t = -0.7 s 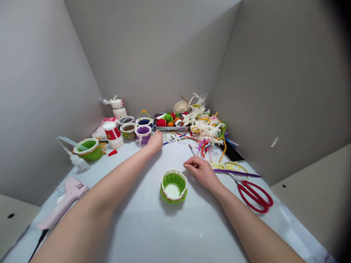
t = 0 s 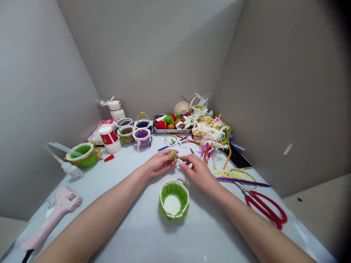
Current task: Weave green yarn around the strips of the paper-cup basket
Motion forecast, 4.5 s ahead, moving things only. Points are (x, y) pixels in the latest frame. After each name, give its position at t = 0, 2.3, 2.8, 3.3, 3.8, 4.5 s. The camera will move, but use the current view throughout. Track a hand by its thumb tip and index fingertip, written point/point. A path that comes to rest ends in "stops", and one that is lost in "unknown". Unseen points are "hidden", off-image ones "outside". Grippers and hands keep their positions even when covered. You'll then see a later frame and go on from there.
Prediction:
small green yarn ball: (174, 156) (157, 147) (159, 151) (158, 148) (156, 149) (159, 153)
left hand: (175, 153)/(177, 152) (158, 146)/(157, 147) (165, 150)/(167, 151) (161, 148)/(161, 148) (160, 149)/(162, 149) (164, 151)/(166, 152)
right hand: (180, 164)/(179, 160) (268, 125)/(265, 129) (171, 162)/(172, 163) (198, 142)/(201, 135) (209, 136)/(208, 144) (186, 147)/(188, 153)

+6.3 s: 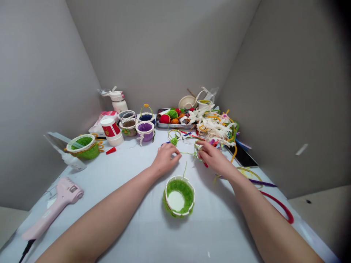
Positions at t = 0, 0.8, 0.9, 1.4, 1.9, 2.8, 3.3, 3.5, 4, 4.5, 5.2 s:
left hand: (181, 155)/(180, 157) (183, 153)/(180, 148) (183, 153)/(181, 147) (183, 154)/(183, 150) (185, 155)/(186, 153) (177, 155)/(179, 153) (178, 163)/(178, 166) (179, 166)/(178, 171) (179, 157)/(180, 159) (179, 167)/(177, 172) (178, 167)/(173, 167)
right hand: (201, 151)/(195, 144) (192, 151)/(191, 153) (191, 152)/(190, 155) (187, 157)/(186, 160) (191, 151)/(188, 147) (182, 158)/(183, 165) (182, 164)/(183, 170) (182, 163)/(181, 168) (179, 163)/(179, 169) stops

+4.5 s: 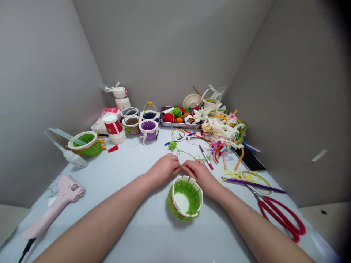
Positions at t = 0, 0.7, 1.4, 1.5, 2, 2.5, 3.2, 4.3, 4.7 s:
left hand: (183, 169)/(181, 174) (182, 168)/(177, 168) (174, 162)/(169, 157) (174, 162)/(168, 157) (175, 157)/(175, 151) (180, 155)/(178, 159) (174, 149)/(172, 150) (177, 181)/(191, 180) (189, 183)/(191, 183)
right hand: (183, 167)/(183, 173) (183, 166)/(183, 172) (184, 167)/(184, 174) (183, 169)/(183, 175) (189, 156)/(189, 161) (188, 135)/(191, 141) (201, 139)/(194, 135) (196, 185)/(191, 190) (196, 184)/(193, 189)

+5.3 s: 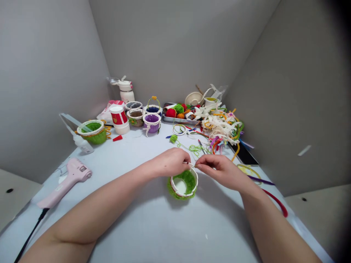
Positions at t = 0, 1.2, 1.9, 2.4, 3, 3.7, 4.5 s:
paper-cup basket woven with green yarn: (183, 183) (184, 182) (184, 183) (182, 182) (184, 183) (184, 183) (190, 187)
left hand: (189, 166)/(189, 169) (189, 167)/(188, 170) (187, 166)/(187, 168) (181, 168)/(190, 164) (191, 166)/(193, 167) (191, 167)/(193, 168) (185, 168)/(189, 169)
right hand: (197, 166)/(196, 171) (202, 171)/(202, 177) (201, 175)/(198, 180) (197, 170)/(195, 175) (200, 169)/(198, 174) (204, 175)/(200, 178) (200, 174)/(196, 178)

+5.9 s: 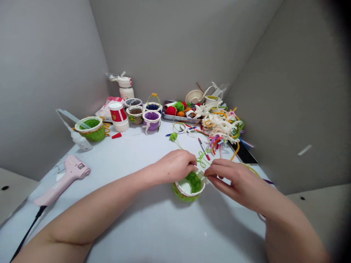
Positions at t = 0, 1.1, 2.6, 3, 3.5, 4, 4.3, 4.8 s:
right hand: (208, 179)/(203, 180) (195, 172)/(195, 179) (201, 178)/(200, 184) (213, 177)/(210, 181) (201, 183)/(203, 191) (200, 173)/(200, 178) stops

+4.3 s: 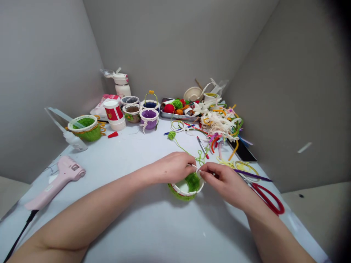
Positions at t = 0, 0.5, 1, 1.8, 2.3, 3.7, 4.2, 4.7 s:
right hand: (200, 173)/(200, 180) (201, 172)/(200, 179) (204, 164)/(198, 172) (199, 185)/(199, 190) (198, 175)/(194, 180) (206, 179)/(201, 183) (211, 180)/(204, 180) (209, 181)/(203, 181)

